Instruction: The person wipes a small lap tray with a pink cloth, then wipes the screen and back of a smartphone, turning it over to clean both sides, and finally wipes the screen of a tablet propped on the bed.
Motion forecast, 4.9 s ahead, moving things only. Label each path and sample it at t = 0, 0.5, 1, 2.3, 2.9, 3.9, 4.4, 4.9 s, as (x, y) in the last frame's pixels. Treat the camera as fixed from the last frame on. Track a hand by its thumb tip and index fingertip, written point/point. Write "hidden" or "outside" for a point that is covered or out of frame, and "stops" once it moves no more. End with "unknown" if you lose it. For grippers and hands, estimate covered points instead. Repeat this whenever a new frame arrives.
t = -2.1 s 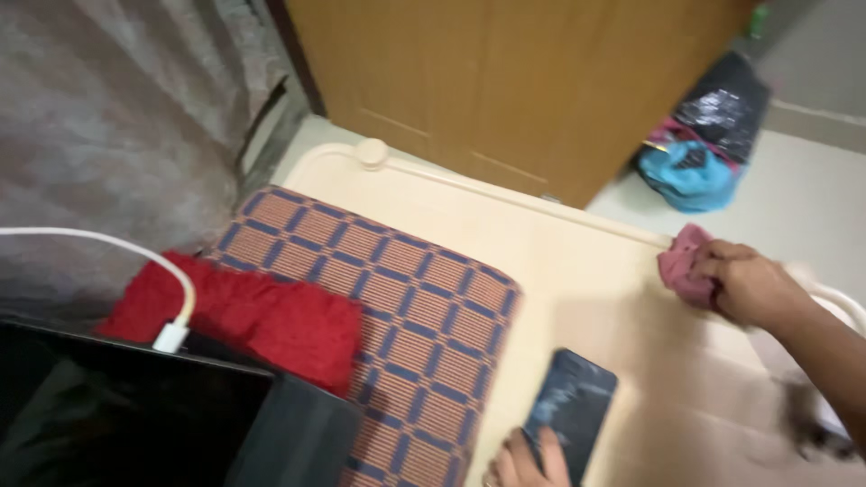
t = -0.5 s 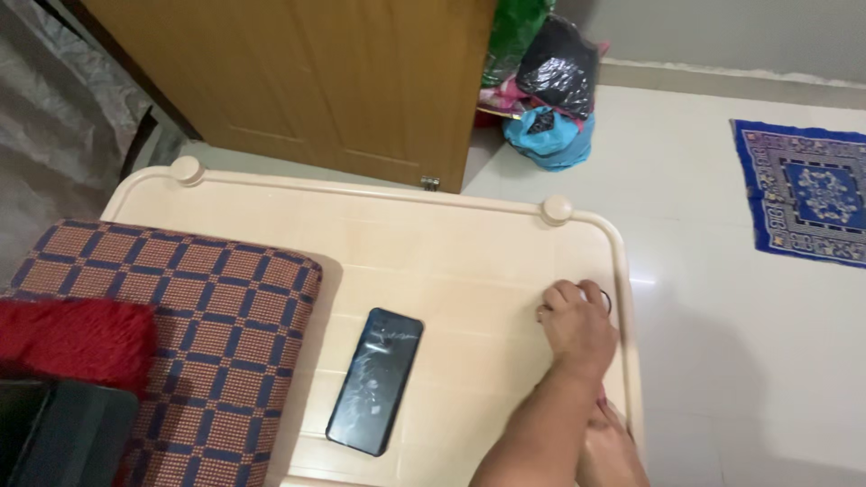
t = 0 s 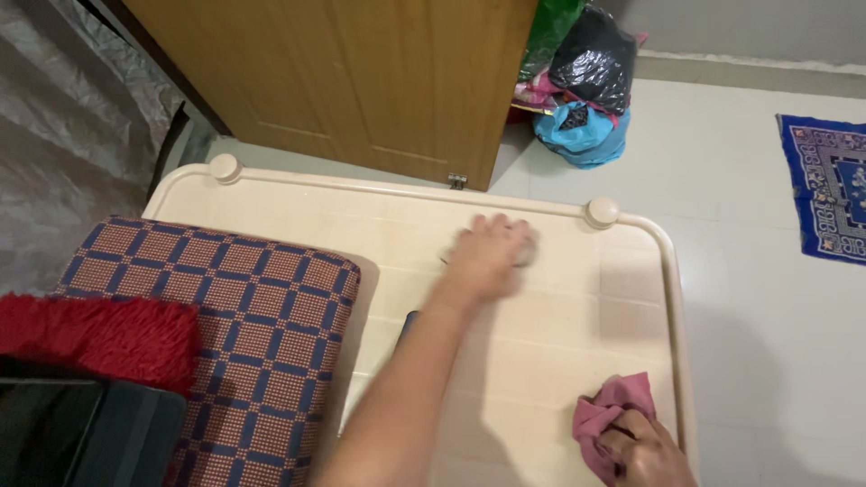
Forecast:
pink cloth: (609, 417) (619, 417) (620, 419) (594, 259) (636, 406) (652, 486) outside hidden
dark blue smartphone: (409, 325) (409, 325) (409, 325) (409, 325) (409, 325) (436, 395) (429, 412) (434, 414)
white charger with short black cord: (514, 252) (432, 238) (432, 238) (420, 251) stops
left hand: (508, 273)/(523, 235) (427, 250)/(448, 222) (421, 253)/(448, 223) (522, 451)/(520, 430) (513, 457)/(520, 426) (468, 433)/(426, 379) (464, 448)/(410, 383) (462, 467)/(412, 394)
right hand: (622, 467)/(598, 430) (628, 467)/(611, 433) (633, 464)/(614, 438) (605, 279)/(594, 266) (665, 457)/(642, 414) outside/(641, 465) outside/(633, 466) outside/(430, 466)

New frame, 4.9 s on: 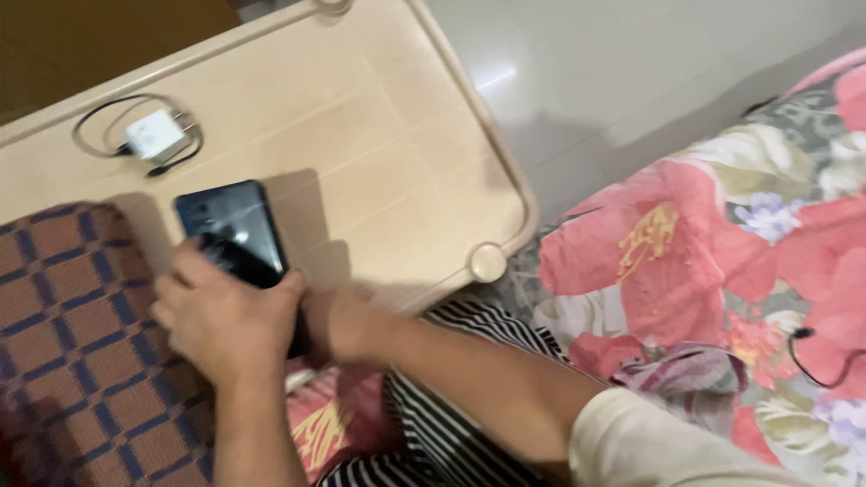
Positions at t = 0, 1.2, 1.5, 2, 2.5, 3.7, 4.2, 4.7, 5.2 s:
pink cloth: hidden (475, 206) (475, 206) (475, 206) (447, 202) (353, 275) (459, 207) (480, 223) (480, 223)
dark blue smartphone: (241, 257) (276, 289) stops
black USB cable: (825, 379) (636, 326) hidden hidden hidden outside outside (88, 485) (171, 463)
left hand: (296, 281)/(189, 250) (528, 342)/(525, 309) (473, 326)/(481, 303) (489, 250)/(482, 236) (335, 249)/(373, 267) (235, 293)/(274, 248) (160, 268)/(198, 245) (376, 222)/(399, 240) (364, 246)/(389, 248)
right hand: (318, 342)/(310, 312) (618, 289)/(611, 277) (584, 274)/(564, 259) (407, 41)/(389, 61) (451, 216)/(427, 193) (346, 318)/(332, 262) (450, 207)/(454, 167) (363, 195)/(366, 224) (354, 163)/(355, 181)

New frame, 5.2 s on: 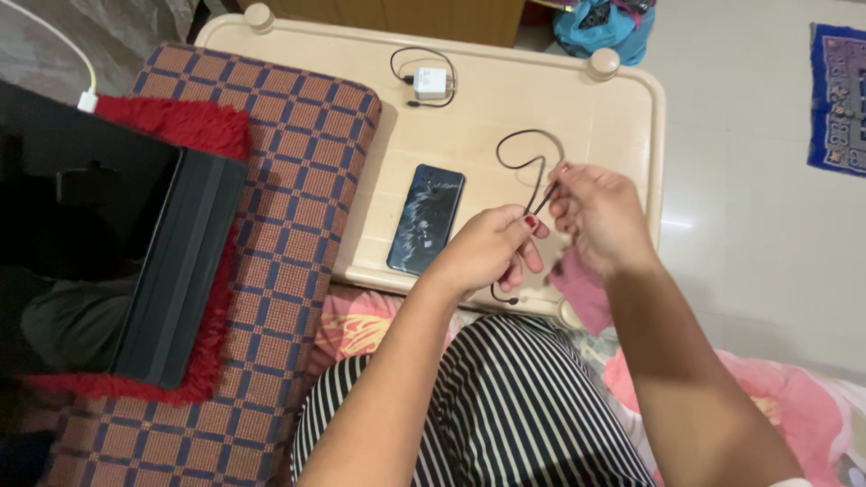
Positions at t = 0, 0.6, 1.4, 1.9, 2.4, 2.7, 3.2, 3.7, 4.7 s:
pink cloth: (579, 288) (579, 288) (579, 288) (579, 288) (579, 288) (579, 288) (579, 288) (579, 288) (570, 254)
dark blue smartphone: (426, 221) (426, 221) (426, 221) (426, 221) (426, 221) (426, 221) (426, 221) (426, 221) (431, 195)
white charger with short black cord: (432, 82) (432, 82) (432, 82) (432, 82) (432, 82) (432, 82) (378, 49) (388, 59) (388, 59)
black USB cable: (539, 176) (525, 186) (521, 213) (524, 172) (534, 120) (527, 108) (528, 104) (535, 73) (539, 73)
left hand: (532, 222)/(544, 237) (515, 239)/(521, 254) (506, 245)/(508, 250) (459, 170)/(470, 170) (469, 118)/(471, 120) (466, 99)/(467, 84) (416, 67)/(420, 60) (479, 101)/(477, 101) (455, 235)/(409, 195)
right hand: (564, 168)/(555, 180) (583, 158)/(563, 177) (522, 230)/(526, 217) (588, 180)/(577, 170) (570, 142)/(577, 97) (545, 143)/(551, 109) (562, 111)/(562, 105) (575, 116)/(569, 76) (565, 233)/(586, 192)

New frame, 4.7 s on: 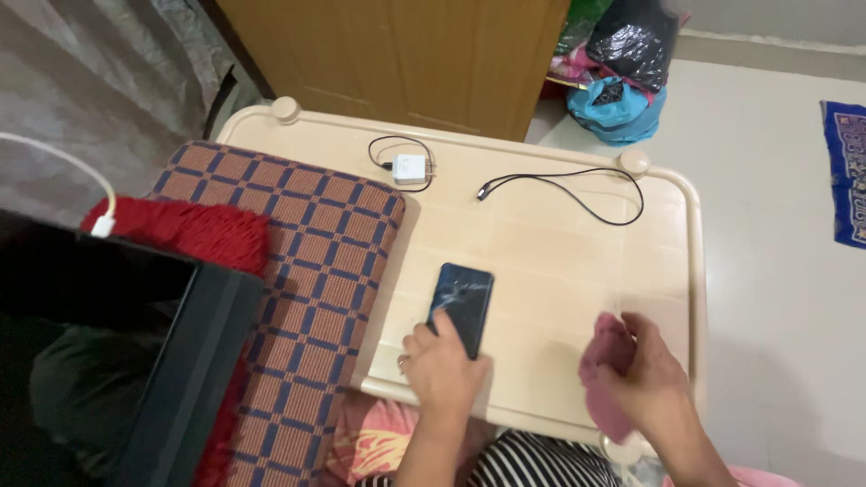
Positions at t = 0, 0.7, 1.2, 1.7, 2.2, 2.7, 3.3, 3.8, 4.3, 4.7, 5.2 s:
pink cloth: (606, 372) (490, 268) (487, 268) (510, 333) (507, 295) (504, 270) (514, 351) (507, 280) (498, 283) (510, 319) (505, 277)
dark blue smartphone: (457, 311) (485, 329) (484, 330) (486, 314) (482, 321) (479, 324) (484, 314) (481, 319) (482, 320) (485, 309) (477, 321)
left hand: (485, 359)/(435, 313) (510, 392)/(450, 331) (507, 389)/(449, 331) (489, 389)/(457, 308) (482, 386)/(453, 309) (481, 385)/(454, 311) (481, 380)/(455, 308) (482, 385)/(451, 307) stops
right hand: (606, 363)/(626, 318) (489, 294)/(478, 283) (484, 299)/(468, 275) (503, 367)/(480, 338) (493, 328)/(477, 291) (479, 298)/(468, 265) (496, 379)/(488, 342) (490, 310)/(472, 281) (489, 316)/(469, 287) (484, 353)/(470, 320) (490, 309)/(473, 277)

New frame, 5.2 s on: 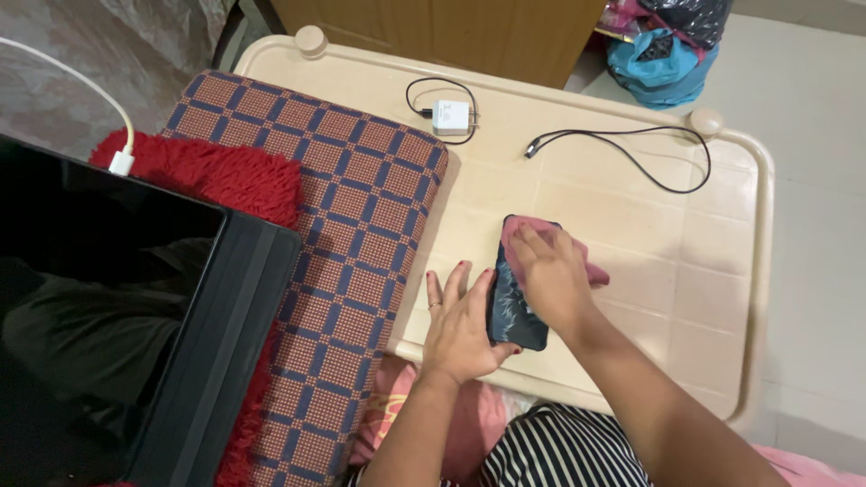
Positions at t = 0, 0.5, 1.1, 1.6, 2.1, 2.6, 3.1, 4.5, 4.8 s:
pink cloth: (539, 243) (539, 317) (547, 235) (564, 383) (625, 346) (631, 307) (681, 339) (840, 339) (635, 352)
dark blue smartphone: (516, 287) (525, 279) (521, 286) (527, 285) (543, 277) (622, 398) (683, 317) (418, 320) (480, 337)
left hand: (517, 352)/(487, 270) (512, 351)/(488, 272) (518, 354)/(497, 276) (531, 328)/(508, 274) (569, 299)/(519, 251) (611, 344)/(645, 321) (679, 356)/(673, 297) (442, 344)/(401, 284) (504, 361)/(461, 299)
right hand: (529, 275)/(513, 241) (520, 357)/(502, 332) (537, 266)/(532, 223) (562, 394)/(548, 362) (638, 341)/(631, 302) (634, 333)/(638, 285) (690, 369)/(689, 316) (689, 338)/(690, 335) (659, 389)/(640, 380)

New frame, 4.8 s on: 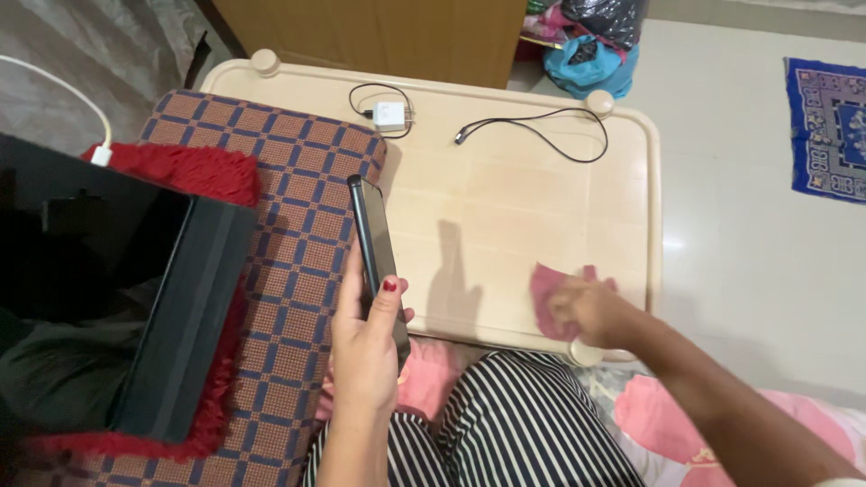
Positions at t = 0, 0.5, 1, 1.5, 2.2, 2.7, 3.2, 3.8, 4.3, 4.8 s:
pink cloth: (555, 298) (620, 331) (630, 332) (660, 284) (538, 304) (530, 267) (528, 309) (453, 380) (510, 350) (466, 360)
dark blue smartphone: (379, 266) (432, 270) (474, 274) (506, 287) (523, 239) (513, 285) (508, 364) (420, 283) (495, 403) (425, 312)
left hand: (394, 279)/(366, 240) (454, 288)/(423, 248) (493, 295)/(462, 250) (513, 305)/(495, 264) (513, 304)/(546, 274) (502, 328)/(517, 267) (471, 352)/(493, 294) (443, 375)/(488, 296) (455, 378)/(545, 364) (406, 368)/(477, 292)
right hand: (577, 327)/(561, 321) (643, 340)/(633, 334) (644, 359)/(615, 351) (691, 281)/(683, 244) (544, 333)/(546, 275) (527, 303)/(530, 242) (527, 353)/(527, 343) (474, 465)/(450, 348) (508, 383)/(503, 273) (476, 416)/(470, 305)

